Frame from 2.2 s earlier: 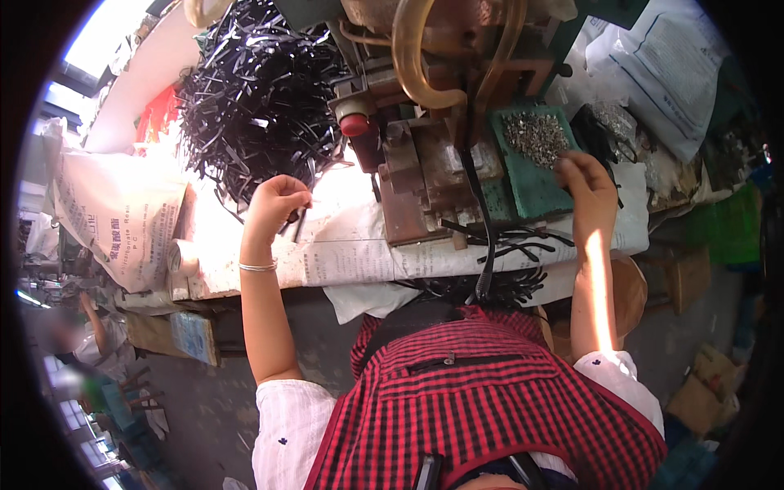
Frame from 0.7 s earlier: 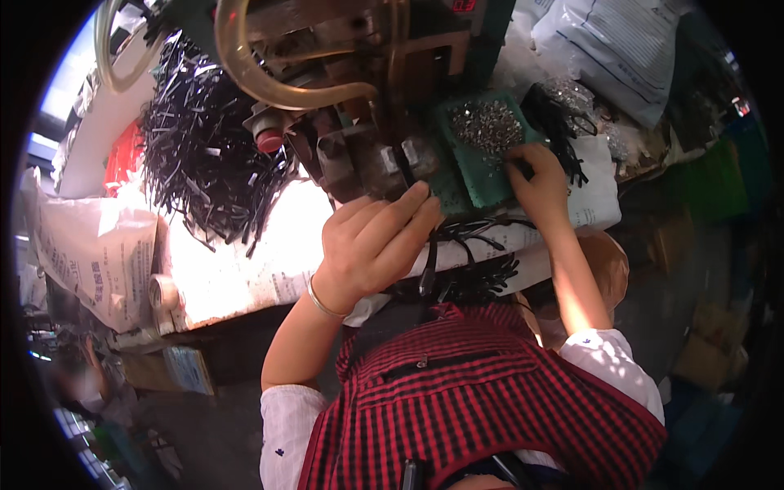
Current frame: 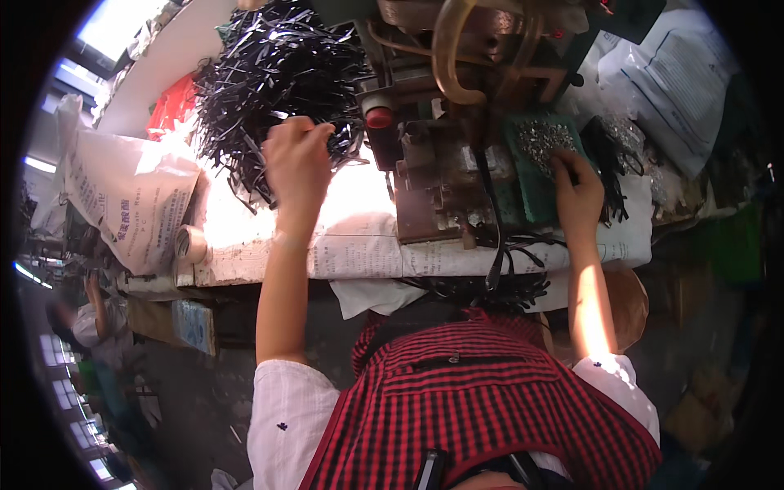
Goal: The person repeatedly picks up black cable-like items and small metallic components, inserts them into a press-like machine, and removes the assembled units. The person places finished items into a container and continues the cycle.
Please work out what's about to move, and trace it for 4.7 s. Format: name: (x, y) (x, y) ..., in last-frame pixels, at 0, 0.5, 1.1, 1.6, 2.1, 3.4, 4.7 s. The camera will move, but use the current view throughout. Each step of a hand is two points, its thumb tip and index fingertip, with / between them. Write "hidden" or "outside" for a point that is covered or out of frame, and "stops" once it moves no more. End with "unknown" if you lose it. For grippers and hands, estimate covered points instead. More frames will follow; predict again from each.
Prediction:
black plastic eyeglass temple: hidden (307, 194) (326, 177) (481, 220) (506, 217) (511, 215) hidden
black plastic eyeglass temple: hidden hidden hidden hidden hidden (311, 160) (499, 219)
left hand: (314, 147)/(319, 139) (300, 184)/(299, 181) (346, 169)/(346, 167) (493, 217)/(496, 207) (501, 220)/(506, 213) (325, 164)/(325, 161) (500, 229)/(506, 218)
right hand: (557, 167)/(558, 157) (596, 218)/(599, 209) (492, 153)/(510, 127) (510, 170)/(517, 115) (557, 200)/(560, 195) (579, 201)/(580, 191) (578, 185)/(583, 169)

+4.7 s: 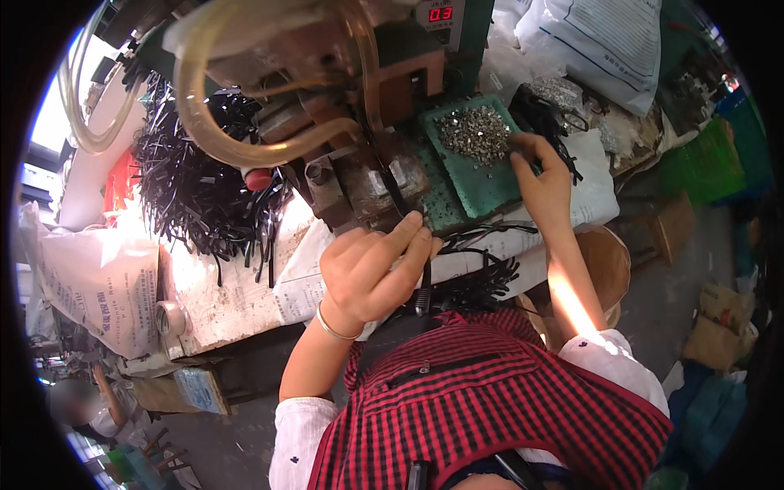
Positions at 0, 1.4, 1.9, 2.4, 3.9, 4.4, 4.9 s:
black plastic eyeglass temple: hidden (261, 209) (271, 237) (409, 235) (414, 234) (414, 234) hidden
black plastic eyeglass temple: hidden hidden hidden hidden hidden (244, 213) (196, 219)
small black hand tool: hidden (279, 219) (294, 240) hidden hidden hidden (263, 186)
left hand: (427, 242)/(424, 233) (269, 212)/(271, 213) (270, 231)/(273, 229) (408, 237)/(406, 234) (232, 223)/(232, 217) (256, 205)/(257, 212) (254, 187)/(246, 171)
right hand: (512, 160)/(513, 141) (428, 144)/(426, 127) (400, 162)/(410, 128) (434, 160)/(430, 107) (478, 135)/(476, 128) (448, 152)/(443, 140) (395, 178)/(397, 119)

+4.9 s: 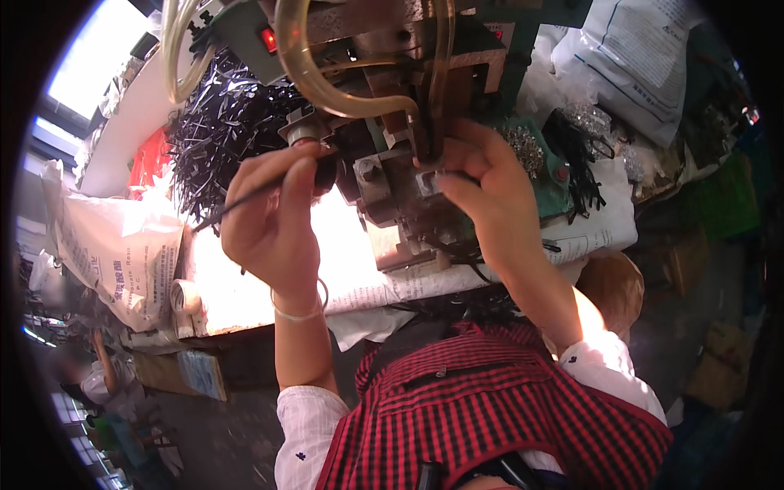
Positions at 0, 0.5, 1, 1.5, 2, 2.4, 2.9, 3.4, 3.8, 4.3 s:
black plastic eyeglass temple: (260, 191) (460, 237) (455, 236) (455, 236) (455, 236) (455, 236) hidden hidden hidden hidden
black plastic eyeglass temple: hidden hidden hidden hidden (312, 208) (302, 215) (431, 281) (454, 234) (469, 228) (477, 224)
small black hand tool: (325, 173) hidden hidden hidden hidden (320, 239) (379, 252) (462, 269) (460, 279) hidden
left hand: (315, 173)/(311, 156) (462, 227)/(464, 221) (426, 282)/(426, 267) (302, 185)/(295, 180) (305, 209)/(304, 205) (294, 218)/(304, 214) (424, 239)/(452, 241) (443, 198)/(473, 213) (450, 235)/(468, 246) (293, 210)/(290, 197)
right hand: (443, 184)/(449, 130) (552, 178)/(547, 161) (535, 188)/(536, 182) (511, 162)/(508, 151) (561, 206)/(560, 194) (449, 167)/(460, 139) (470, 195)/(468, 142) (544, 169)/(542, 157) (525, 193)/(527, 186) (536, 160)/(532, 147)

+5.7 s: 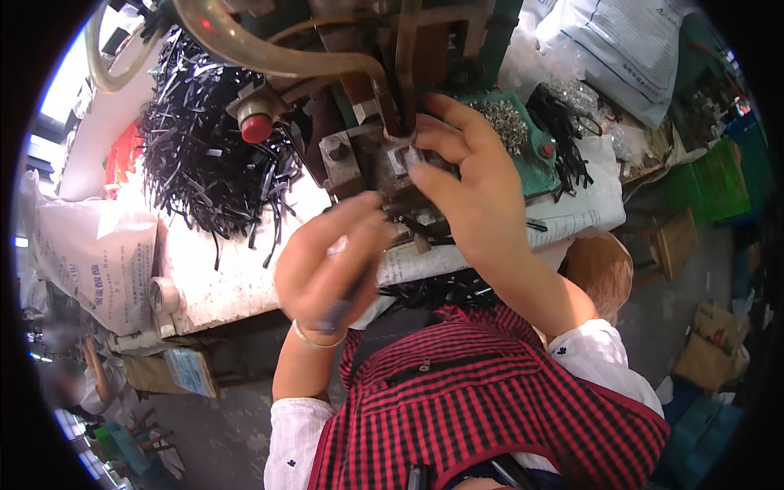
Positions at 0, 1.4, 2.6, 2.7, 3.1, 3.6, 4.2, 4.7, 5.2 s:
black plastic eyeglass temple: (355, 279) (475, 191) hidden hidden hidden hidden hidden hidden hidden
black plastic eyeglass temple: hidden hidden (208, 175) (243, 204) (439, 213) (436, 220) stops
black plastic eyeglass temple: hidden hidden hidden hidden hidden hidden hidden (245, 180) (258, 199)
small black hand tool: hidden hidden (289, 149) hidden hidden hidden hidden hidden (268, 217)
left hand: (380, 224)/(375, 218) (266, 157)/(255, 162) (262, 155)/(249, 149) (306, 167)/(288, 161) (445, 208)/(441, 207) (407, 272)/(402, 261) (264, 210)/(267, 202) (246, 190)/(241, 182) (237, 194)/(237, 173)
right hand: (412, 172)/(429, 103) (487, 139)/(483, 128) (408, 150)/(420, 101) (413, 175)/(422, 102) (519, 139)/(522, 118) (500, 155)/(501, 150) (512, 152)/(509, 143) (506, 152)/(498, 139) (424, 144)/(436, 115)

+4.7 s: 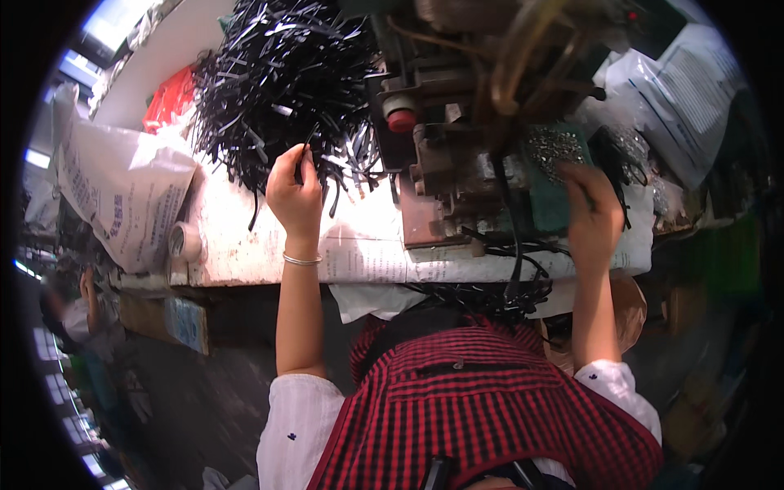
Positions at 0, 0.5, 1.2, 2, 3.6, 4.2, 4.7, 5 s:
black plastic eyeglass temple: (307, 145) (337, 164) (469, 263) (507, 226) hidden hidden hidden hidden
black plastic eyeglass temple: hidden hidden hidden hidden (328, 132) (518, 222) stops
small black hand tool: hidden (344, 184) hidden hidden (408, 130) hidden hidden hidden
left hand: (307, 155)/(304, 146) (318, 153)/(322, 132) (495, 227)/(501, 210) (459, 273)/(466, 262) (384, 122)/(368, 111) (510, 209)/(513, 207) (369, 261)/(369, 253) (309, 168)/(313, 159)
right hand: (571, 182)/(567, 168) (509, 156)/(525, 132) (524, 178)/(536, 120) (558, 187)/(559, 182) (497, 162)/(525, 116) (571, 189)/(574, 175) (569, 193)/(570, 186) (553, 160)/(550, 150)

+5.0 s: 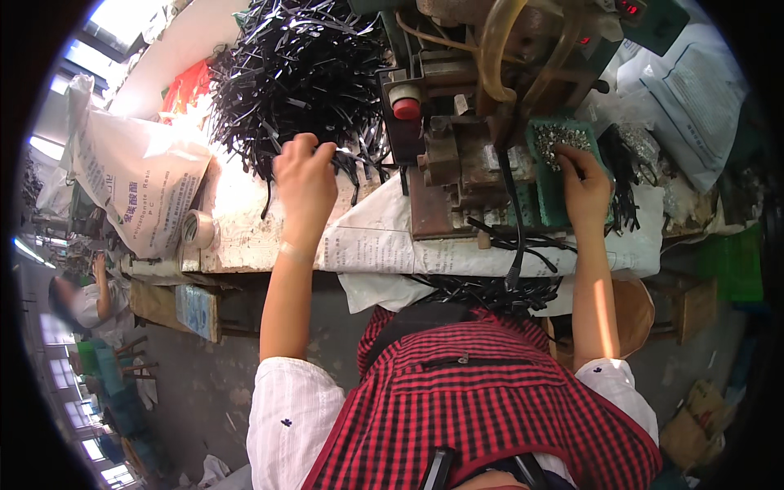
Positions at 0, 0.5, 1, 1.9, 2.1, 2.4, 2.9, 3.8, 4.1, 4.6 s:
black plastic eyeglass temple: hidden (314, 182) (341, 175) (527, 216) (516, 206) (521, 216) (521, 216) (521, 216) hidden hidden
black plastic eyeglass temple: hidden hidden hidden hidden hidden hidden hidden (326, 150) (347, 105) (336, 158)
small black hand tool: hidden hidden (358, 185) (333, 200) (325, 204) (311, 213) (331, 194) (376, 155) (423, 117) (421, 156)
left hand: (326, 157)/(330, 149) (309, 180)/(307, 178) (351, 174)/(351, 175) (517, 216)/(520, 209) (495, 240)/(510, 221) (307, 209)/(303, 201) (365, 144)/(362, 140) (337, 125)/(348, 119) (399, 97)/(393, 79) (366, 138)/(372, 130)
right hand: (564, 160)/(561, 150) (613, 223)/(615, 215) (513, 153)/(525, 132) (564, 184)/(569, 183) (561, 176)/(567, 176) (583, 184)/(585, 174) (573, 197)/(575, 192) (504, 149)/(524, 124) (500, 148)/(521, 110) (495, 152)/(523, 110)

